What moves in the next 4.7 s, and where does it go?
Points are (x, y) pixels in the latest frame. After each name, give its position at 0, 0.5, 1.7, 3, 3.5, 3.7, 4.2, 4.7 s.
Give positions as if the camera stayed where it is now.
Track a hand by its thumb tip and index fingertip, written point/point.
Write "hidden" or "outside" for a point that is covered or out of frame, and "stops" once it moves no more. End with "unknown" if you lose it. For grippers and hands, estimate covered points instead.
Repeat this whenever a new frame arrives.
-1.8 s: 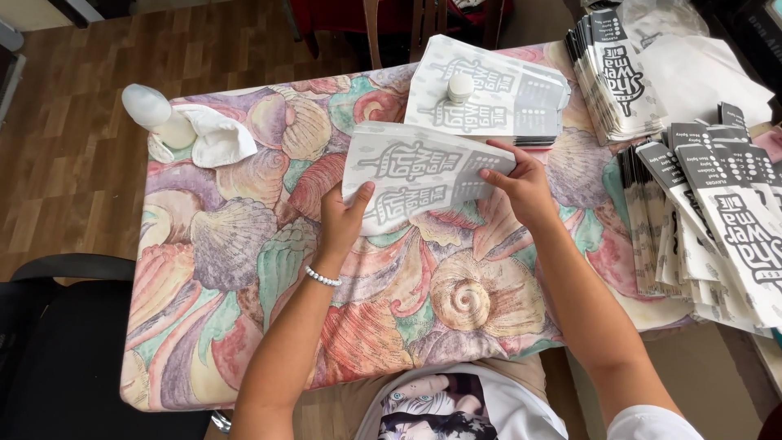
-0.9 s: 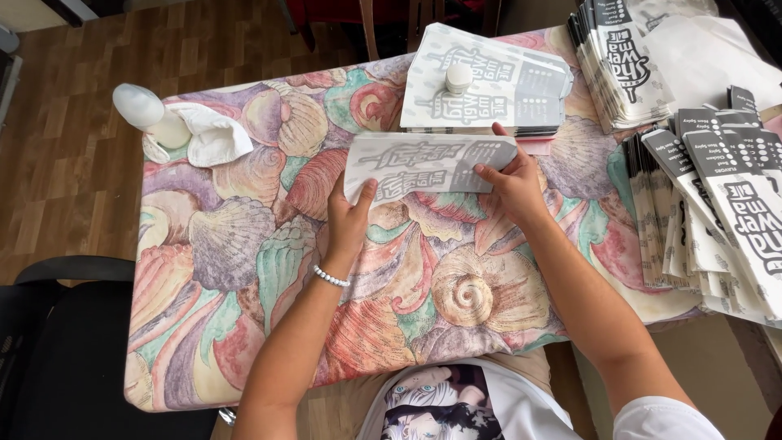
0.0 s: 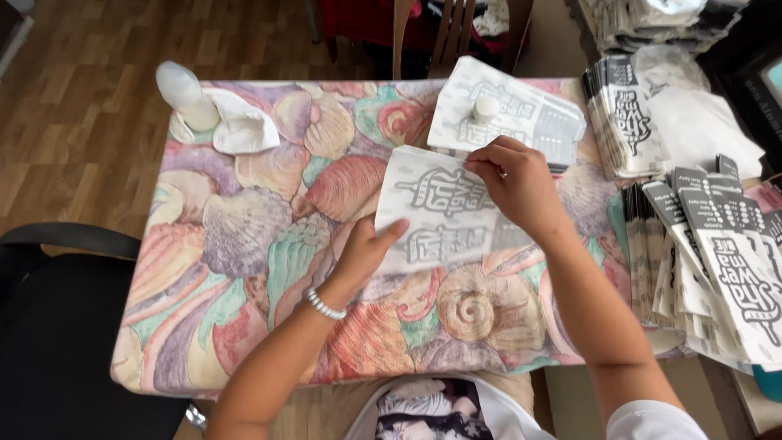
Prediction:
printed shawarma paper wrapper: (447, 214) (443, 284) (447, 285) (423, 215) (435, 214) (429, 215) (432, 249) (447, 287)
left hand: (420, 223)/(415, 220) (400, 229)/(405, 224) (388, 225)/(396, 225) (368, 200)/(372, 202) (385, 206)/(386, 220) (386, 206)/(385, 223) (391, 228)/(394, 244) (402, 231)/(406, 225)
right hand: (472, 161)/(468, 163) (438, 233)/(434, 230) (447, 238)/(438, 234) (494, 233)/(510, 180) (495, 219)/(508, 187) (479, 210)/(498, 181) (458, 204)/(460, 204) (451, 238)/(446, 235)

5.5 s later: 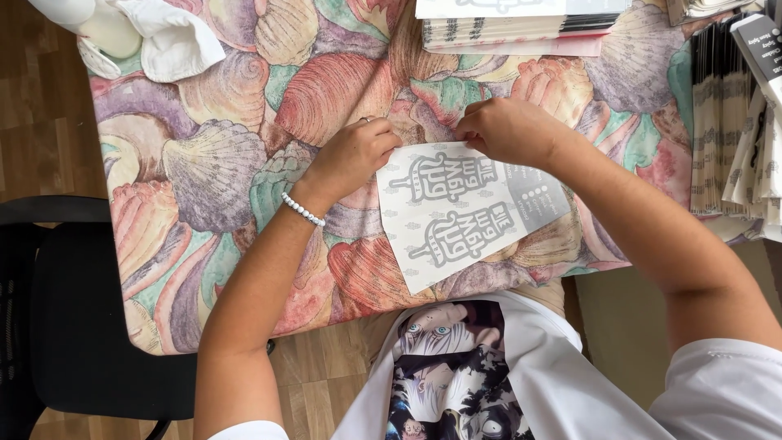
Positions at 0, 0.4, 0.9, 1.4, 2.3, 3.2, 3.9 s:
left hand: (396, 151)/(393, 153) (397, 146)/(393, 152) (393, 153)/(396, 155) (392, 150)/(397, 162) (392, 168)/(413, 154) (399, 180)/(417, 154) (407, 177)/(448, 152)
right hand: (467, 146)/(464, 144) (469, 146)/(460, 146) (472, 154)/(440, 148) (465, 153)/(438, 154) (460, 156)/(431, 152) (531, 146)/(508, 146) (529, 155)/(489, 150)

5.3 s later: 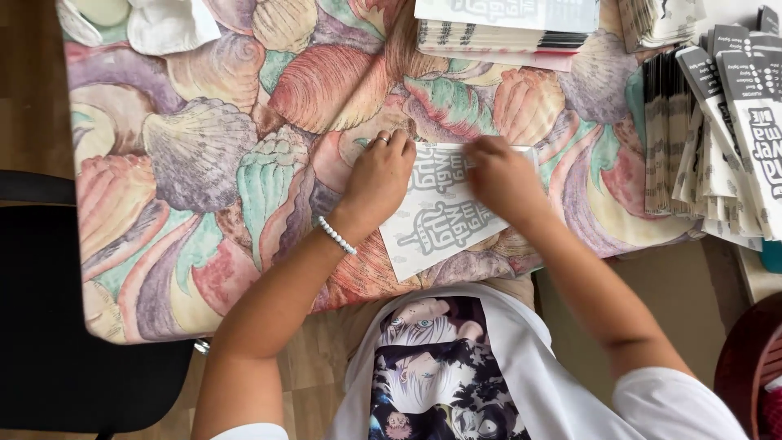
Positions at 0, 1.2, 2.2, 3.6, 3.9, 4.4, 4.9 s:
printed shawarma paper wrapper: (452, 199) (527, 156) (467, 180) stops
left hand: (405, 161)/(408, 151) (493, 148)/(483, 138) (393, 167)/(395, 157) (374, 204)/(376, 191) (376, 209)/(376, 194) (383, 203)/(391, 199) (393, 210)/(395, 213)
right hand: (474, 164)/(466, 159) (567, 177)/(621, 134) (451, 136)/(456, 118) (422, 213)/(420, 210) (422, 213)/(420, 213) (423, 214)/(420, 215) (454, 207)/(455, 193)

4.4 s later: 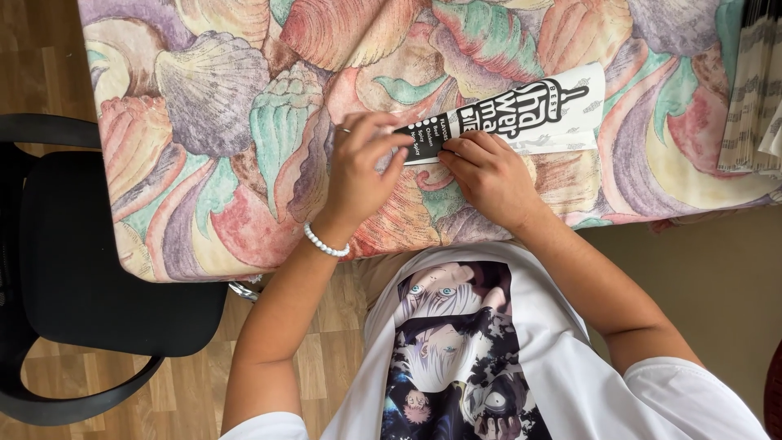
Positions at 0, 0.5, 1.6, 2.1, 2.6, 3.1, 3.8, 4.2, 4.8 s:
left hand: (404, 144)/(412, 140) (414, 153)/(417, 156) (418, 164)/(426, 165) (422, 164)/(429, 162) (425, 160)/(434, 162) (426, 159)/(434, 155) (413, 162)/(430, 156) (428, 164)/(434, 156) (415, 154)/(429, 153)
right hand: (447, 157)/(445, 158) (483, 150)/(485, 133) (477, 154)/(476, 156) (522, 151)/(520, 154) (539, 150)/(538, 155) (549, 151)/(546, 149) (525, 153)/(517, 151) (526, 151)/(524, 153) (542, 150)/(536, 151)

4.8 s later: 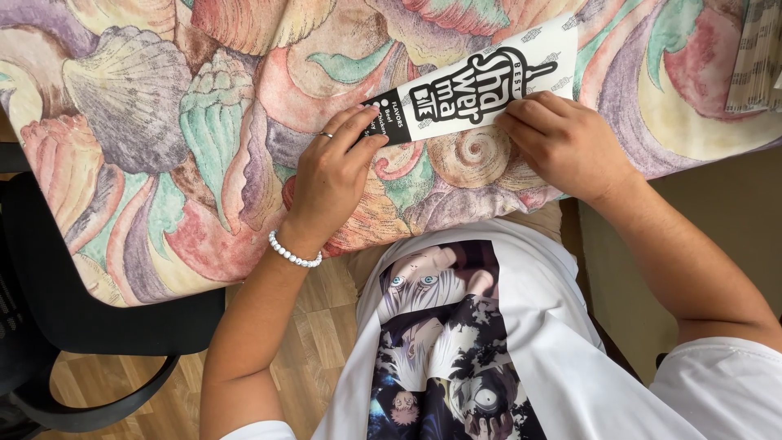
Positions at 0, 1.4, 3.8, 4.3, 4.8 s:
printed shawarma paper wrapper: (469, 89) (450, 82) (456, 100) stops
left hand: (368, 143)/(383, 139) (357, 151)/(400, 122) (290, 25)/(271, 27) (262, 196)/(240, 235) (408, 160)/(392, 117)
right hand: (510, 120)/(505, 122) (544, 30)/(518, 23) unknown

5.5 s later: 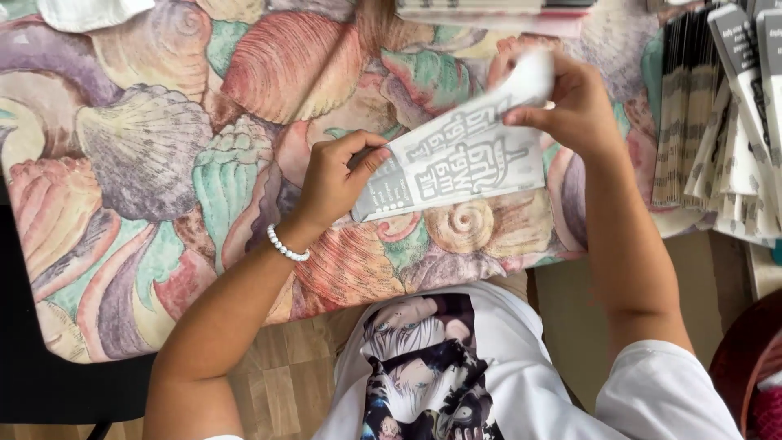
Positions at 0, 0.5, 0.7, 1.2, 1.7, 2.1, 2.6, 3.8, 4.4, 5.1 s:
printed shawarma paper wrapper: (458, 159) (447, 121) (452, 120) (447, 122) (446, 107) (444, 119) (448, 141) (435, 144) (439, 142) (444, 143)
left hand: (387, 154)/(387, 145) (361, 136)/(353, 115) (353, 131)/(346, 113) (361, 131)/(357, 111) (350, 121)/(344, 101) (344, 120)/(347, 112) (368, 167)/(366, 154) (369, 175)/(378, 181) (363, 168)/(373, 170) (343, 178)/(396, 152)
right hand: (505, 122)/(513, 66) (513, 92)/(523, 68) (519, 82)/(535, 74) (506, 90)/(525, 29) (506, 88)/(526, 34) (500, 98)/(511, 63) (501, 136)/(503, 120) (454, 182)/(455, 180) (480, 181)/(479, 179) (506, 184)/(497, 174)

